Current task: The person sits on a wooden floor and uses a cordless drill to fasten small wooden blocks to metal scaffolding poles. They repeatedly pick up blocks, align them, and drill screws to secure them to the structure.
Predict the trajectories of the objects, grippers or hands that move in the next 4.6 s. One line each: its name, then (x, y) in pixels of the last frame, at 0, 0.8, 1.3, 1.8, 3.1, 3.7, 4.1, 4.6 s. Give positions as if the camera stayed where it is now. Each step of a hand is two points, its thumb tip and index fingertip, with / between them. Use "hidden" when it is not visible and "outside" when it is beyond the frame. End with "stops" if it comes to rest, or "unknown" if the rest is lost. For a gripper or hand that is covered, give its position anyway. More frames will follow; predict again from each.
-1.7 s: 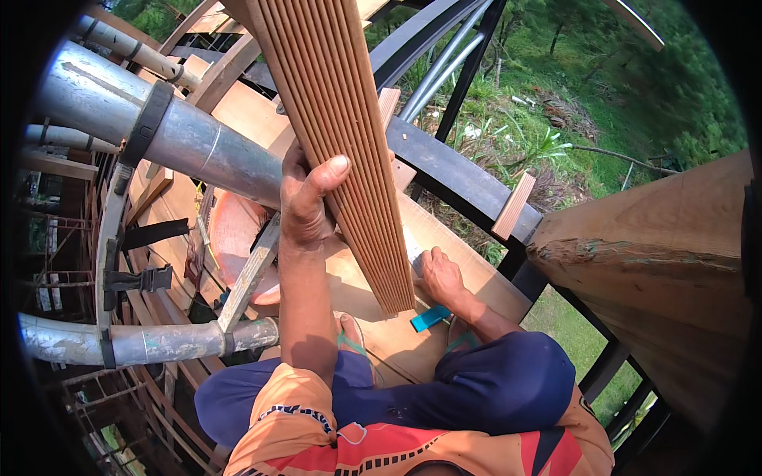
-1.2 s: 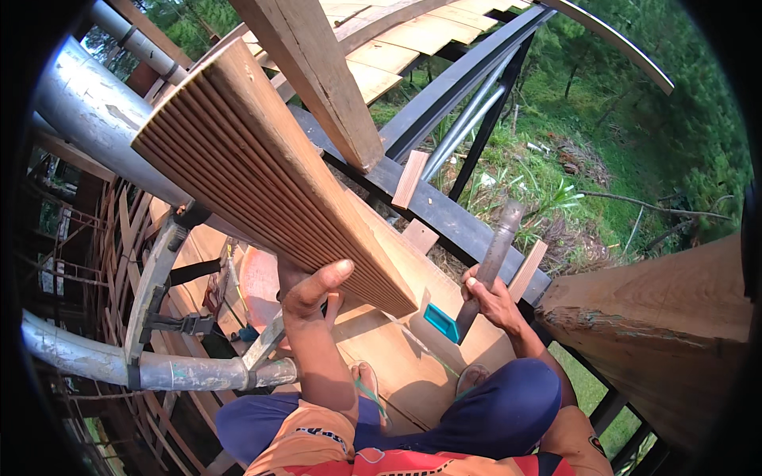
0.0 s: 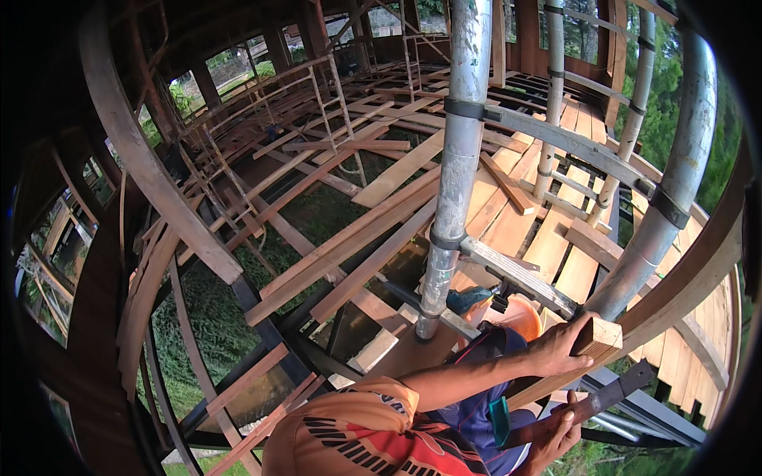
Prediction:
grooved wooden plank: (569, 367) (578, 377) (556, 388) (556, 390) (544, 372) (517, 411) (550, 394) (547, 391)
metal try square with teal handle: (569, 413) (544, 371) (567, 359) (566, 363) (457, 348) (452, 357) (448, 364) (454, 368)
dark pencil: hidden hidden hidden hidden (576, 353) (577, 370) (576, 384) (558, 383)
left hand: (587, 361)/(594, 315) (591, 369)/(605, 340) (604, 359)/(616, 345) (601, 364)/(607, 335) (509, 374)/(531, 334) (524, 398)/(538, 358) (519, 405)/(537, 359) (503, 408)/(519, 368)
right hand: (573, 413)/(571, 393) (546, 381)/(542, 374) outside/(657, 434) unknown

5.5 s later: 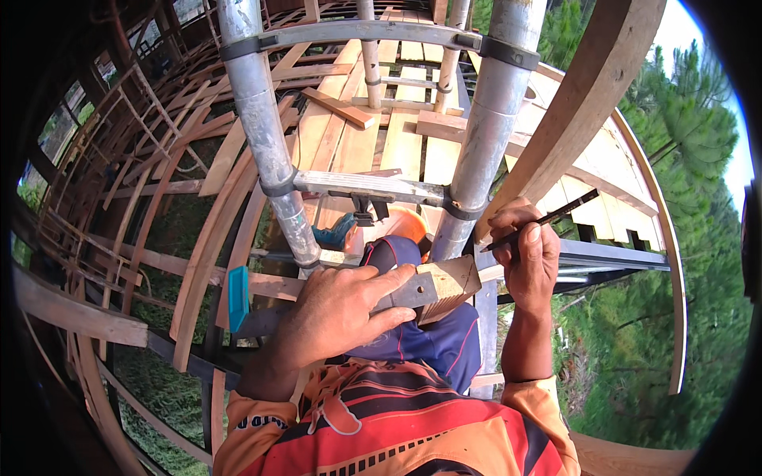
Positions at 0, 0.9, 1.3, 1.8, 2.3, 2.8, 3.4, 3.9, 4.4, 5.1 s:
grooved wooden plank: (450, 287) (440, 296) (439, 299) (437, 299) (437, 300) (435, 303) (430, 303) (437, 309) (437, 325) (425, 311)
metal try square with teal handle: (333, 306) (334, 304) (332, 306) (330, 307) (331, 306) (329, 308) (327, 310) (318, 301) (313, 297) (397, 281)
dark pencil: (541, 220) (489, 252) (487, 259) (485, 259) (486, 262) (488, 281) (478, 254) (448, 239) (462, 278) (477, 251)
left hand: (406, 318)/(408, 269) (406, 312)/(401, 270) (405, 314)/(399, 272) (397, 315)/(396, 271) (402, 312)/(399, 270) (402, 313)/(398, 270) (398, 319)/(395, 275) (392, 311)/(387, 270) (395, 314)/(390, 270) (435, 310)/(413, 262)
right hand: (530, 229)/(487, 231) (447, 267)/(451, 262) (444, 272)/(447, 267) (443, 271)/(445, 266) (444, 272)/(445, 266) (443, 281)/(446, 277) (434, 286)/(441, 282) (423, 269)/(423, 255) (431, 300)/(431, 295) (440, 281)/(432, 264)

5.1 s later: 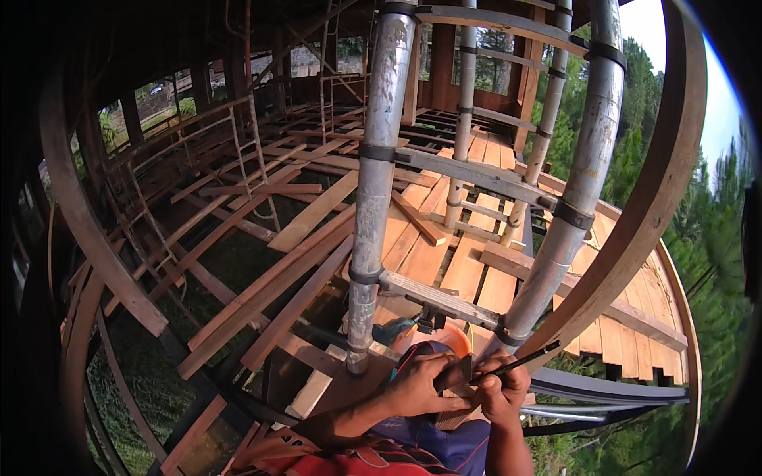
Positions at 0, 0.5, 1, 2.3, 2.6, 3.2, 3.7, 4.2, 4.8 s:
grooved wooden plank: (458, 407) (461, 388) (462, 392) (519, 392) (529, 421) (566, 377) (539, 405) (525, 407) (508, 408)
metal try square with teal handle: (443, 378) (435, 372) (436, 375) (391, 378) (372, 397) (412, 392) (396, 391) hidden hidden
left hand: (467, 407)/(459, 367) (471, 390)/(459, 358) (469, 396)/(461, 356) (417, 388)/(405, 377) (416, 404)/(402, 399) (422, 401)/(405, 398) (411, 401)/(403, 398) (396, 395)/(394, 393) (390, 394)/(392, 392)
right hand: (484, 380)/(478, 369) outside/(565, 475) (613, 448)/(624, 398) (481, 401)/(517, 380) (556, 417)/(596, 384) (541, 406)/(574, 395) (525, 417)/(544, 408) (511, 423)/(531, 421) (492, 430)/(512, 428)

